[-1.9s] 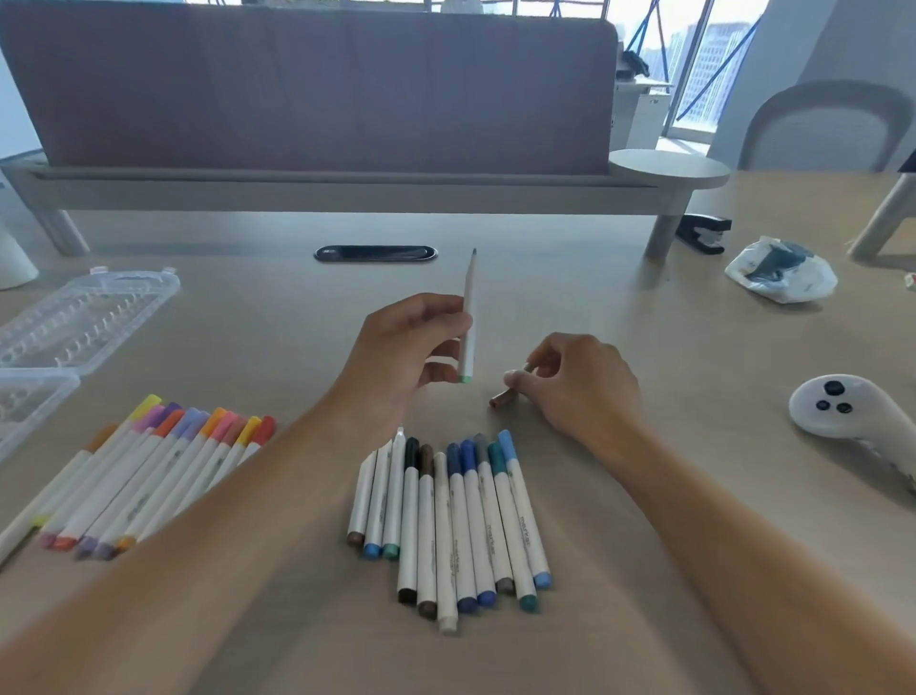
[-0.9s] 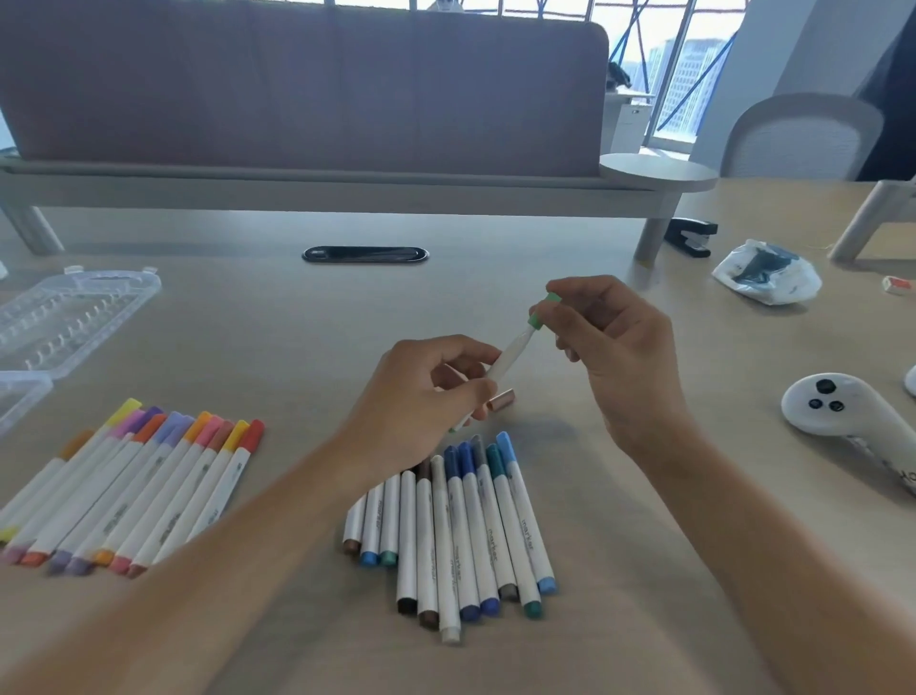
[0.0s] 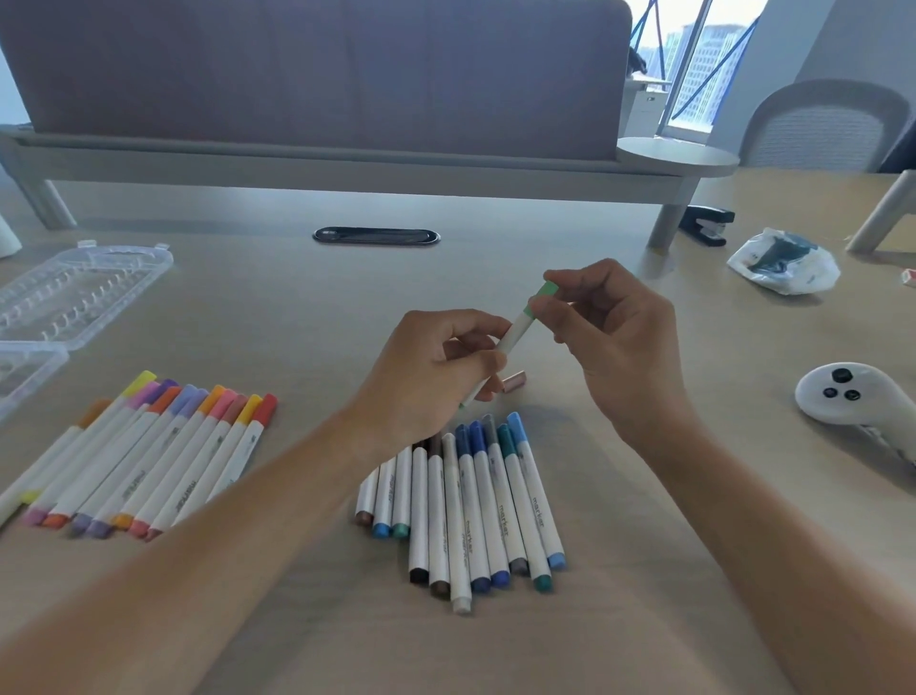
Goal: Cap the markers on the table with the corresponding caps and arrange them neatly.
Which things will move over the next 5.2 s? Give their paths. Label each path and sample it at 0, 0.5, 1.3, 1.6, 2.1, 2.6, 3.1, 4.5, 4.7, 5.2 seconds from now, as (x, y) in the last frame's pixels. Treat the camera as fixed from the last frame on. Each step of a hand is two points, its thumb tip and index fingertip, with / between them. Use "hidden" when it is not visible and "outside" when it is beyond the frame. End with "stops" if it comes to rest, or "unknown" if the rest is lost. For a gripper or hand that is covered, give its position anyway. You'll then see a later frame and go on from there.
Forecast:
white marker with light green end: (507, 342) (579, 447) (559, 499) (556, 492) stops
light green cap: (544, 295) hidden hidden (530, 427) stops
white marker with light brown end: (366, 493) (366, 493) (360, 485) (346, 480) (368, 424) (399, 359) (438, 355) (416, 353) (418, 355) (364, 384)
light brown cap: (512, 381) (512, 381) (512, 381) (513, 383) (504, 383) (498, 327) (476, 276) (449, 295) (447, 296) (390, 351)
left hand: (494, 353)/(513, 336) (420, 349)/(432, 345) (366, 442)/(372, 419) (364, 433)/(357, 409) (368, 414)/(367, 397) (400, 344)/(413, 334) (431, 353)/(448, 345) (412, 353)/(429, 341) (412, 353)/(428, 339) (354, 385)/(364, 370)
right hand: (542, 299)/(548, 286) (548, 369)/(545, 372) (526, 399)/(526, 396) (519, 377)/(531, 373) (497, 383)/(536, 385) (491, 342)/(493, 315) (476, 296)/(477, 264) (453, 332)/(454, 279) (452, 336)/(452, 282) (451, 354)/(449, 314)

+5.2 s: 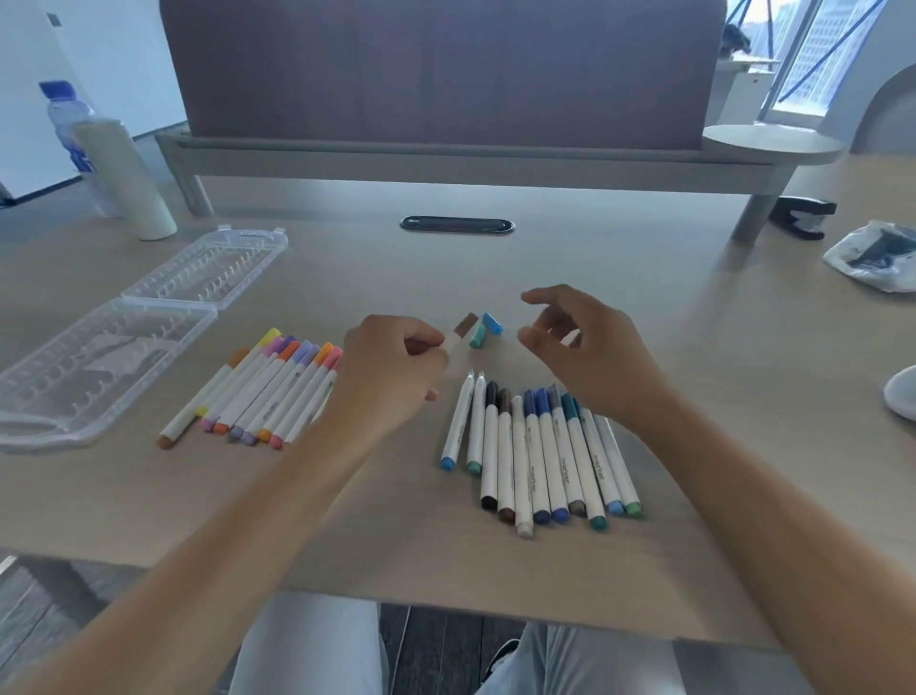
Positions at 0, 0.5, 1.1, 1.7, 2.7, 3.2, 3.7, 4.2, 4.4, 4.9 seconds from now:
white marker with light brown end: (447, 348) (453, 376) (431, 401) stops
light brown cap: (467, 325) (463, 366) stops
white marker with blue end: (458, 423) (464, 391) (471, 352) (454, 270) (485, 314) (507, 341) (639, 437) (645, 462) (655, 479) (635, 469)
blue cap: (492, 324) (492, 324) (492, 324) (491, 321) (514, 249) (530, 268) (639, 357) (612, 402) stops
white marker with teal end: (477, 424) (477, 424) (477, 424) (477, 424) (477, 424) (477, 424) (477, 424) (477, 424) (477, 428) (490, 374)
left hand: (438, 348)/(447, 336) (466, 400)/(459, 394) (462, 358)/(461, 369) (453, 266)/(460, 276) (480, 309)/(493, 304) (501, 335)/(512, 324) (484, 362)/(499, 363) (483, 405)/(484, 395) (481, 410)/(483, 394) (484, 383)/(481, 377)
right hand: (524, 326)/(524, 291) (548, 339)/(549, 328) (541, 342)/(542, 332) (493, 333)/(482, 306) (515, 260)/(519, 232) (533, 286)/(532, 252) (637, 369)/(627, 352) (619, 393)/(624, 373) (623, 410)/(625, 386) (632, 407)/(624, 401)

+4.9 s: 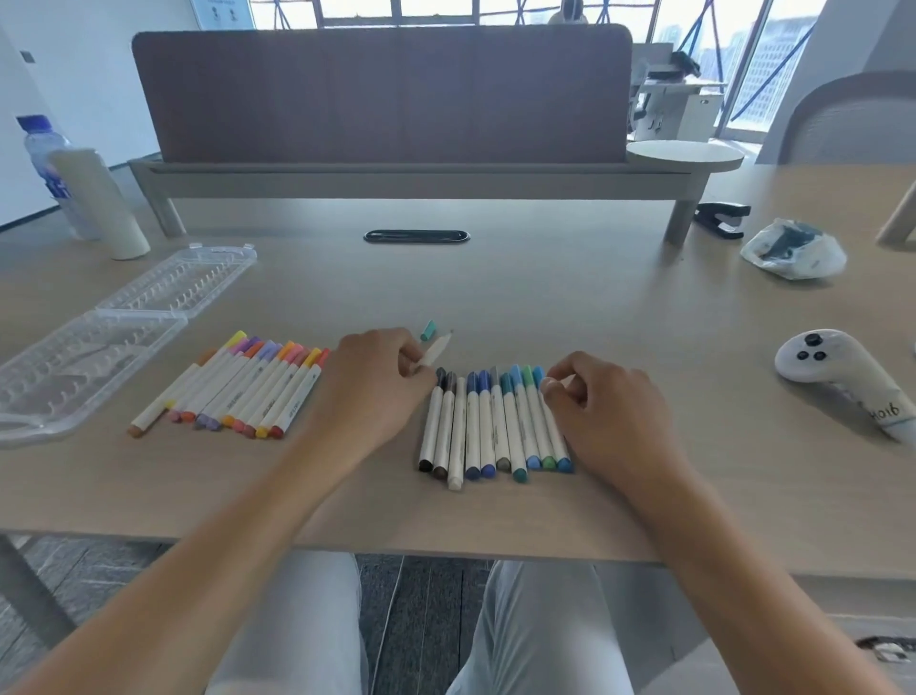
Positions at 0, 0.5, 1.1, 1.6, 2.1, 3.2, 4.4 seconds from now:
white marker with light brown end: (384, 386) (384, 386) (384, 386) (384, 386) hidden hidden (396, 367)
white marker with blue end: (554, 428) (530, 423) stops
blue cap: (538, 377) hidden hidden (518, 375) (518, 375) (518, 375) hidden
white marker with teal end: (431, 355) (409, 319) (373, 299) (390, 304) (434, 297) (425, 329) (553, 427)
teal cap: (428, 331) (428, 331) (428, 327) (441, 268) (474, 262) (451, 279) hidden
left hand: (425, 364)/(424, 359) (403, 318)/(416, 315) (367, 298)/(377, 296) (384, 305)/(394, 301) (422, 312)/(431, 301) (423, 337)/(436, 314) (397, 391)/(395, 363)
right hand: (553, 378)/(549, 375) (514, 353)/(524, 342) (415, 333)/(434, 312) (451, 277)/(438, 253) (501, 264)/(476, 253) (467, 277)/(456, 254) (538, 364)/(537, 346)

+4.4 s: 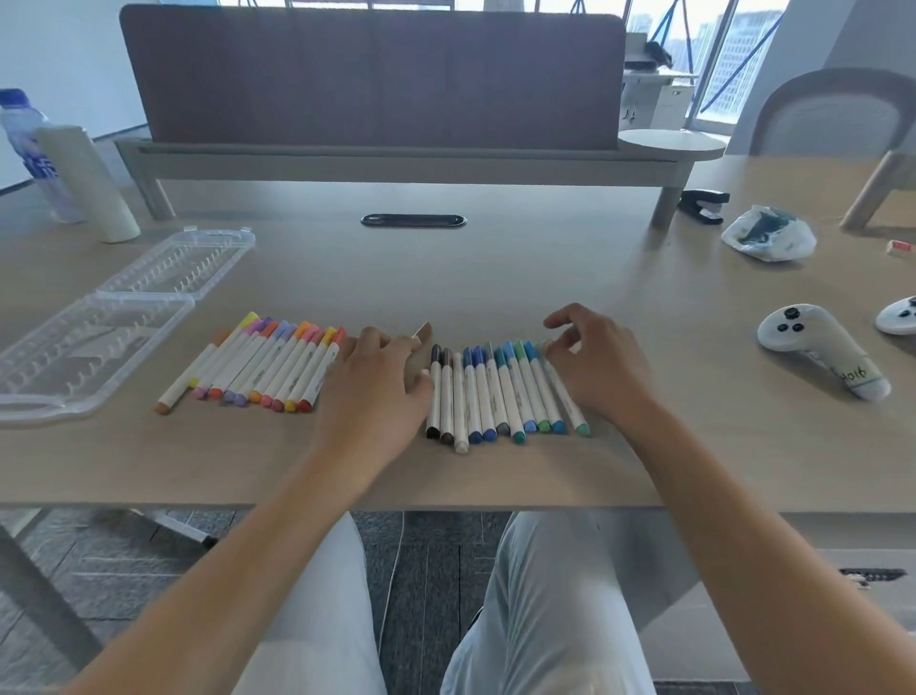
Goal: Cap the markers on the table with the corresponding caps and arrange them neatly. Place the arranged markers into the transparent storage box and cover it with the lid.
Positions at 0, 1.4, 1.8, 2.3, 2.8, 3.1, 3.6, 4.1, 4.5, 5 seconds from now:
white marker with light brown end: (414, 344) (347, 386) stops
white marker with teal end: (564, 396) (504, 390) hidden hidden hidden hidden hidden hidden hidden hidden
transparent hinged storage box: (143, 298) (143, 298) (143, 298) (128, 293) (143, 291) (156, 259) (336, 403) (333, 545) (311, 479) (329, 423)
left hand: (421, 365)/(415, 339) (268, 418)/(265, 412) (91, 394)/(76, 374) (62, 361)/(73, 356) (43, 345)/(44, 348) (35, 335)/(32, 329) (126, 484)/(141, 450) (95, 658)/(104, 657) (112, 561)/(117, 572) (210, 495)/(221, 440)
right hand: (549, 339)/(546, 322) (388, 404)/(408, 366) (185, 377)/(217, 334) (175, 308)/(175, 281) (191, 281)/(190, 285) (212, 260)/(208, 262) (390, 487)/(373, 476) (402, 679)/(386, 661) (361, 565)/(353, 556) (367, 490)/(380, 459)

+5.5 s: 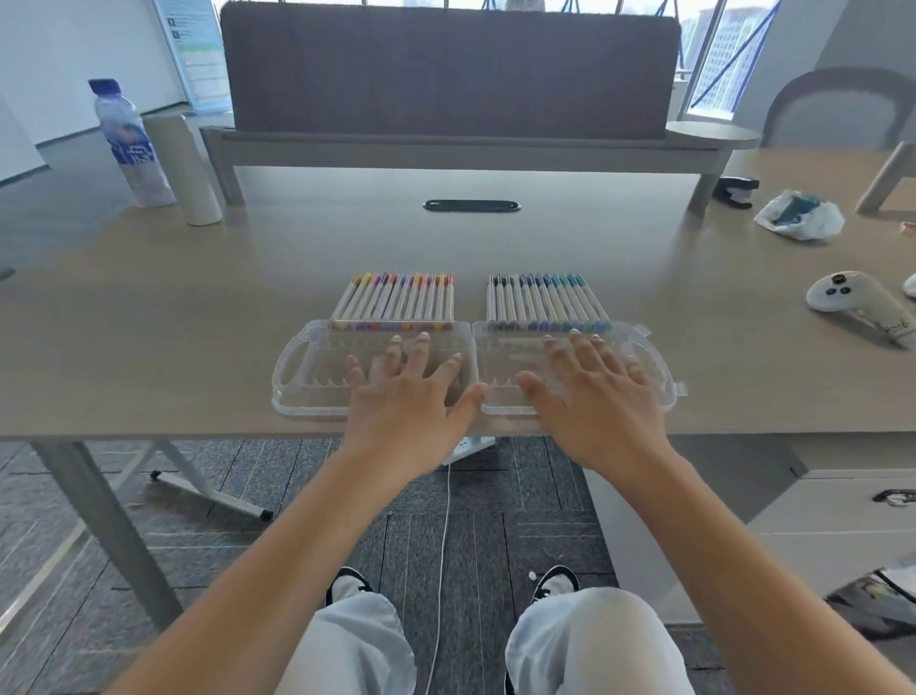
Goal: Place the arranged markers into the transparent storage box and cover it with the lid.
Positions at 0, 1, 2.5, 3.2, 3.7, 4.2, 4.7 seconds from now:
transparent hinged storage box: (474, 368) (477, 345) stops
white marker with black cap: (501, 301) (501, 301) (501, 301) (501, 301) (479, 227) (573, 195) (612, 202)
white marker with dark brown cap: (510, 301) (510, 301) (510, 301) (510, 301) (510, 301) (510, 301) (493, 288)
left hand: (485, 384)/(459, 349) (517, 274)/(492, 264) (497, 269)/(491, 261) (466, 260)/(466, 264) (438, 252)/(438, 253) (507, 270)/(496, 269) (501, 277)/(492, 285)
right hand: (525, 368)/(550, 334) (576, 286)/(586, 273) (557, 266)/(556, 261) (507, 270)/(512, 272) (483, 270)/(505, 279) (570, 246)/(572, 259) (577, 259)/(579, 268)

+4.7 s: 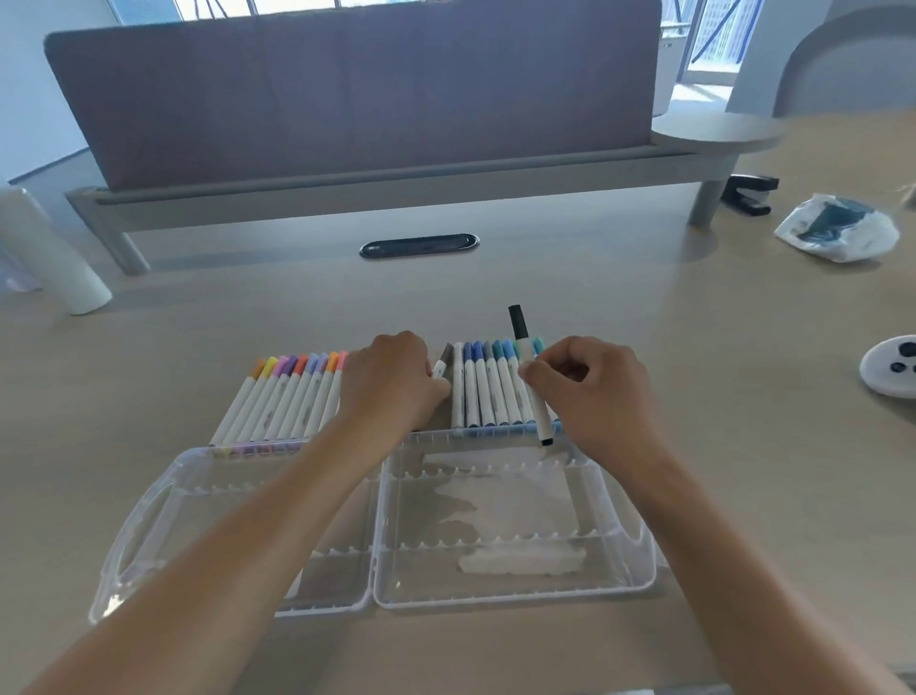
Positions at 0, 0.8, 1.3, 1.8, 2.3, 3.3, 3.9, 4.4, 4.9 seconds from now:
white marker with black cap: (531, 375) (325, 483) (163, 536) stops
white marker with dark brown cap: (438, 371) (178, 452) (14, 578) (43, 557) (40, 558) (177, 526) (182, 523) stops
left hand: (434, 379)/(420, 394) (177, 464)/(182, 451) outside/(17, 541) (26, 544)/(44, 520) (23, 543)/(45, 519) (171, 514)/(187, 492) (264, 457)/(262, 440) (393, 387)/(384, 392) (407, 379)/(398, 382)
right hand: (527, 364)/(529, 377) (311, 469)/(320, 444) (137, 524)/(163, 500) (148, 522)/(168, 502) (136, 531)/(163, 500) (236, 526)/(250, 523) (363, 445)/(353, 446) (494, 367)/(492, 370) (492, 376)/(512, 396)

